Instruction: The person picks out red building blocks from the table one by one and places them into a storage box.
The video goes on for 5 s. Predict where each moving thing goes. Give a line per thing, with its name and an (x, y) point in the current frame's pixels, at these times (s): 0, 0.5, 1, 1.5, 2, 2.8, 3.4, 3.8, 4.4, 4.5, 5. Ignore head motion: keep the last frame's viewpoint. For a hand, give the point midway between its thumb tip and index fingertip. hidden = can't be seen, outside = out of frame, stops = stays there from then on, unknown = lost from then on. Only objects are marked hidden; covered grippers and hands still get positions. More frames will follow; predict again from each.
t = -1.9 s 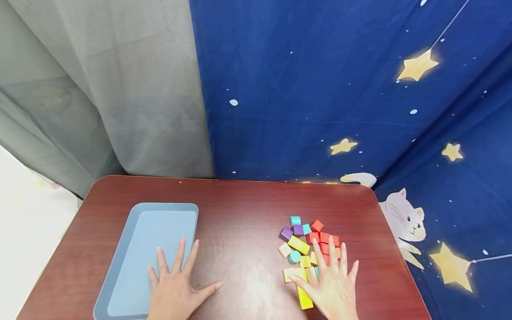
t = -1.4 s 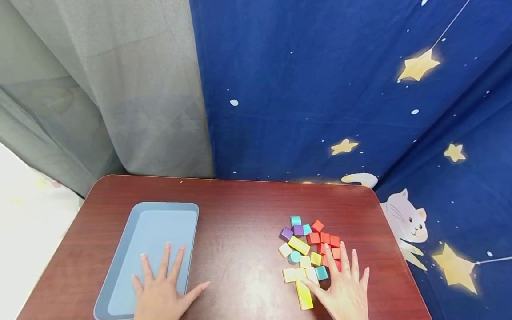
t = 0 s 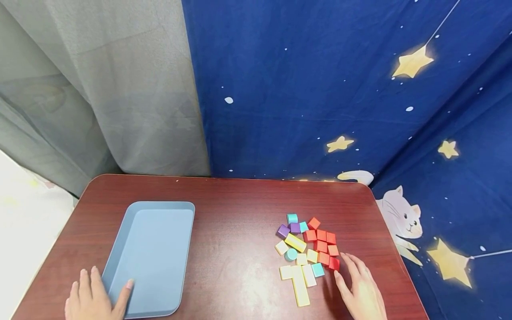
light blue tray: (147, 258) (147, 258) (147, 258) (148, 258) (149, 257) (149, 257) (151, 258) (152, 258) (161, 260) (165, 260) (174, 258)
red cube block: (334, 264) (334, 264) (334, 264) (334, 264) (334, 264) (334, 267) (334, 270) (334, 270) (336, 273) (337, 275) (339, 280)
left hand: (105, 274) (91, 281) (98, 280) (101, 281) (100, 275) (100, 275) (102, 274) (104, 277) (111, 285) (114, 284) (127, 278)
right hand: (334, 265) (334, 269) (332, 269) (329, 268) (328, 265) (326, 268) (326, 269) (328, 270) (330, 274) (331, 274) (333, 280)

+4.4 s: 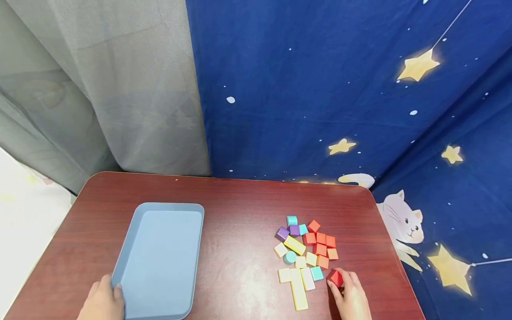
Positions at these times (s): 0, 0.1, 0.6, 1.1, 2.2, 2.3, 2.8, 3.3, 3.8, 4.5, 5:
light blue tray: (158, 260) (162, 260) (172, 258) (178, 256) (184, 256) (184, 256) (191, 254) stops
red cube block: (335, 277) (336, 279) (338, 284) (339, 285) (328, 275) (325, 273) (302, 268) (287, 264) (273, 257) (247, 251) (229, 253)
left hand: (107, 285) (110, 284) (123, 278) (132, 276) (138, 276) (139, 277) (146, 272) stops
right hand: (329, 277) (330, 278) (331, 284) (331, 285) (319, 274) (316, 273) (293, 269) (278, 265) (263, 259) (237, 253) (219, 254)

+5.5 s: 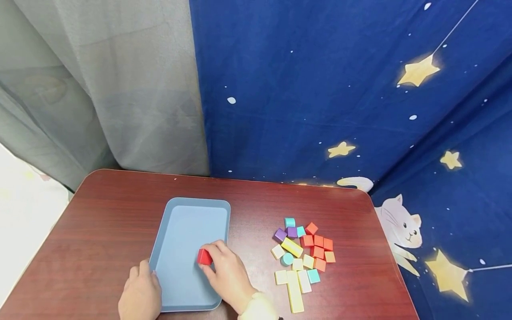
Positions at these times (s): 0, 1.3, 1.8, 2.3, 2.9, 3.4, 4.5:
red cube block: (205, 257) (194, 243) (197, 239) (196, 239) (194, 242) stops
right hand: (196, 258) (186, 243) (188, 239) (189, 239) (186, 243) (185, 242) (186, 238)

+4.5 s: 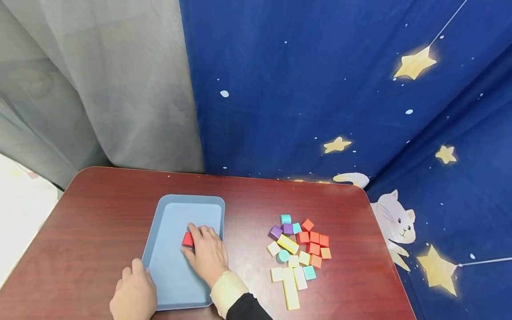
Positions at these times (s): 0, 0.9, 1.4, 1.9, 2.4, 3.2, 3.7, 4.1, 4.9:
right hand: (180, 237) (197, 245) (225, 253) (270, 260) (307, 263) (313, 264) stops

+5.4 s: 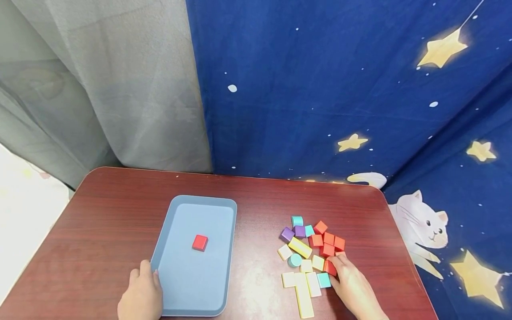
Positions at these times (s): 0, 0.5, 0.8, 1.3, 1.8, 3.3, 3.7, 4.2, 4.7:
red cube block: (330, 268) (333, 270) (334, 270) (331, 269) (314, 264) (247, 261) (235, 255) (224, 252) (220, 248)
right hand: (325, 271) (326, 273) (329, 273) (324, 271) (307, 266) (238, 264) (225, 258) (216, 255) (213, 250)

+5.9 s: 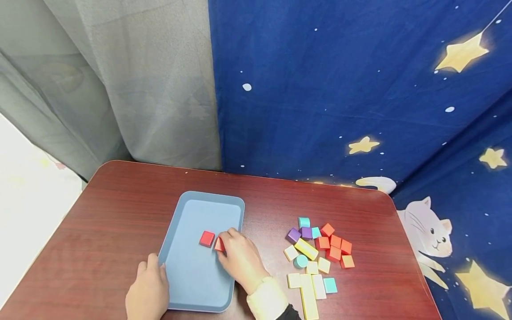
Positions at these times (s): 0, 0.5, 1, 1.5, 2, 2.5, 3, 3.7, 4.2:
right hand: (214, 247) (212, 248) (209, 245) (209, 244) (207, 245) (211, 242) (229, 258) (275, 276) (307, 277)

